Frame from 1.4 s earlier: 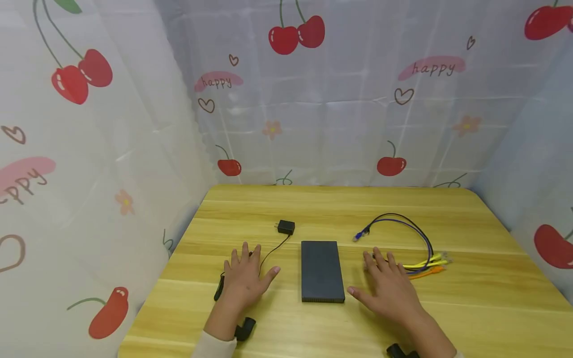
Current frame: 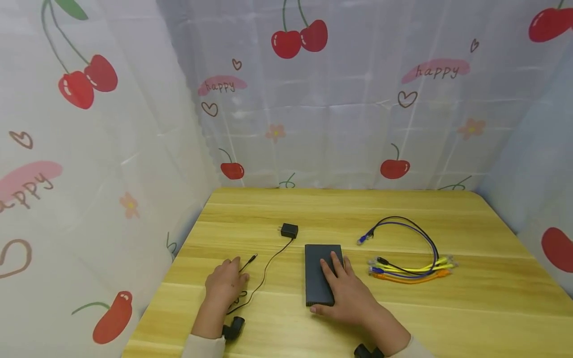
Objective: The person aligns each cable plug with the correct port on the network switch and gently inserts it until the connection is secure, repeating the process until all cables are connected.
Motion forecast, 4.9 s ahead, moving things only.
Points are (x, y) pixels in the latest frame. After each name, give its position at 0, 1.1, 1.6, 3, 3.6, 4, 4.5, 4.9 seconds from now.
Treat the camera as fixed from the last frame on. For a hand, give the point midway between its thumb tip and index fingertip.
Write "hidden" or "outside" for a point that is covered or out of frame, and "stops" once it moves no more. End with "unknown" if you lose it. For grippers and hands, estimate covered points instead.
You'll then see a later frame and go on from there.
left hand: (246, 267) (258, 265) (260, 265) (274, 260) (293, 271) (299, 280) (304, 285) (304, 285)
right hand: (318, 283) (304, 284) (304, 282) (304, 282) (306, 277) stops

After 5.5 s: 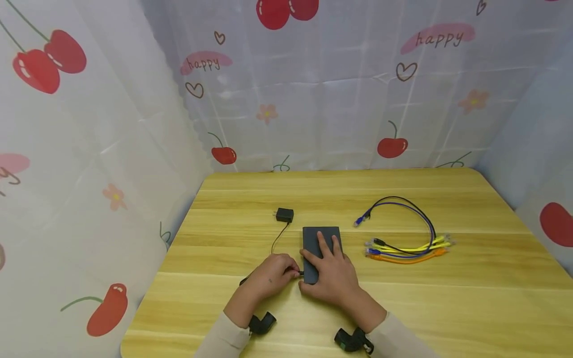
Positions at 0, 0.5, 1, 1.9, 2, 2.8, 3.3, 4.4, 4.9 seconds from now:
orange ethernet cable: (407, 262) (407, 262) (407, 262) (407, 262) (407, 262) (416, 258) (418, 257) (415, 258) (398, 262)
left hand: (302, 274) (306, 267) (324, 255) (342, 263) (342, 263) (343, 262) (344, 262) (341, 259) (340, 255)

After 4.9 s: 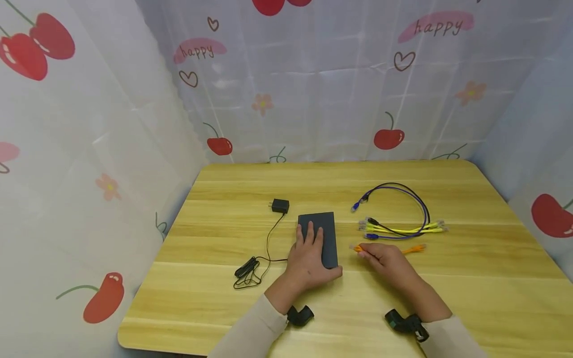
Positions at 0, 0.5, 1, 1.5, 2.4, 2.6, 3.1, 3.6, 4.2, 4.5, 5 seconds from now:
orange ethernet cable: (390, 254) (384, 257) (379, 258) (380, 258) (376, 258) (379, 260) (376, 266) stops
blue ethernet cable: (421, 204) (421, 204) (421, 204) (421, 204) (421, 204) (421, 204) (421, 204) (417, 203) (417, 204) (417, 205) (410, 210)
right hand: (361, 251) (351, 259) (348, 264) (348, 265) (342, 264) (343, 265) (365, 247) (377, 237) (374, 235) (375, 234) (366, 237)

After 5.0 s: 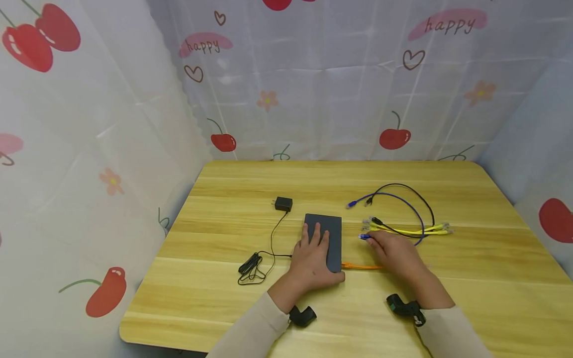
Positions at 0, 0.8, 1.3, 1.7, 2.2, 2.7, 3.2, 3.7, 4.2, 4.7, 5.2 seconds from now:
blue ethernet cable: (416, 213) (408, 216) (404, 216) (403, 216) (403, 217) (402, 219) stops
black ethernet cable: (429, 206) (429, 206) (429, 206) (429, 206) (429, 206) (429, 206) (429, 206) (427, 208) (427, 207) (422, 206) (416, 207)
right hand: (369, 238) (355, 249) (350, 252) (348, 253) (347, 254) (349, 252) (379, 233) (386, 225) (382, 226) stops

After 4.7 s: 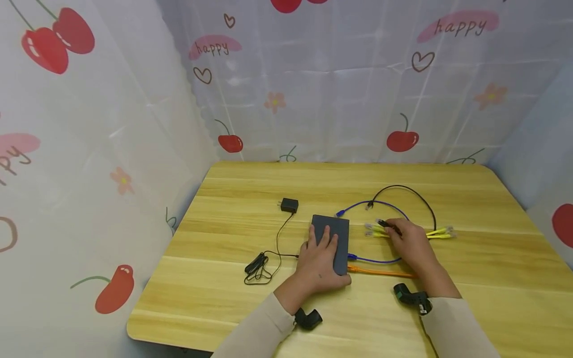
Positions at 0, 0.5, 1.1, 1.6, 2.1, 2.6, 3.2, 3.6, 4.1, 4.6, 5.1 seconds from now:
black ethernet cable: (431, 209) (424, 210) (408, 213) (402, 213) stops
yellow ethernet cable: (415, 236) (415, 236) (415, 236) (415, 236) (415, 236) (415, 236) (415, 236) (415, 236) (400, 239) stops
right hand: (388, 227) (388, 227) (372, 241) (360, 246) (359, 247) (357, 248) (354, 245) (363, 230) (373, 234) (378, 230) (369, 227)

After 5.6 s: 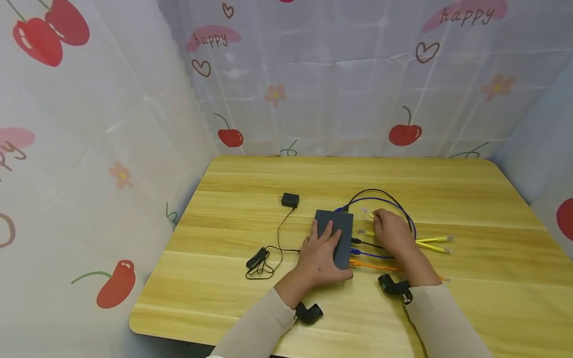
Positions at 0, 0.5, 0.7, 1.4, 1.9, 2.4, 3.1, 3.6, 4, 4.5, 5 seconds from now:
yellow ethernet cable: (406, 236) (407, 234) (404, 233) (400, 234) (399, 234) (396, 241) stops
right hand: (376, 214) (369, 225) (365, 230) (360, 231) (362, 227) (370, 230) (377, 220) (369, 225) (364, 225) stops

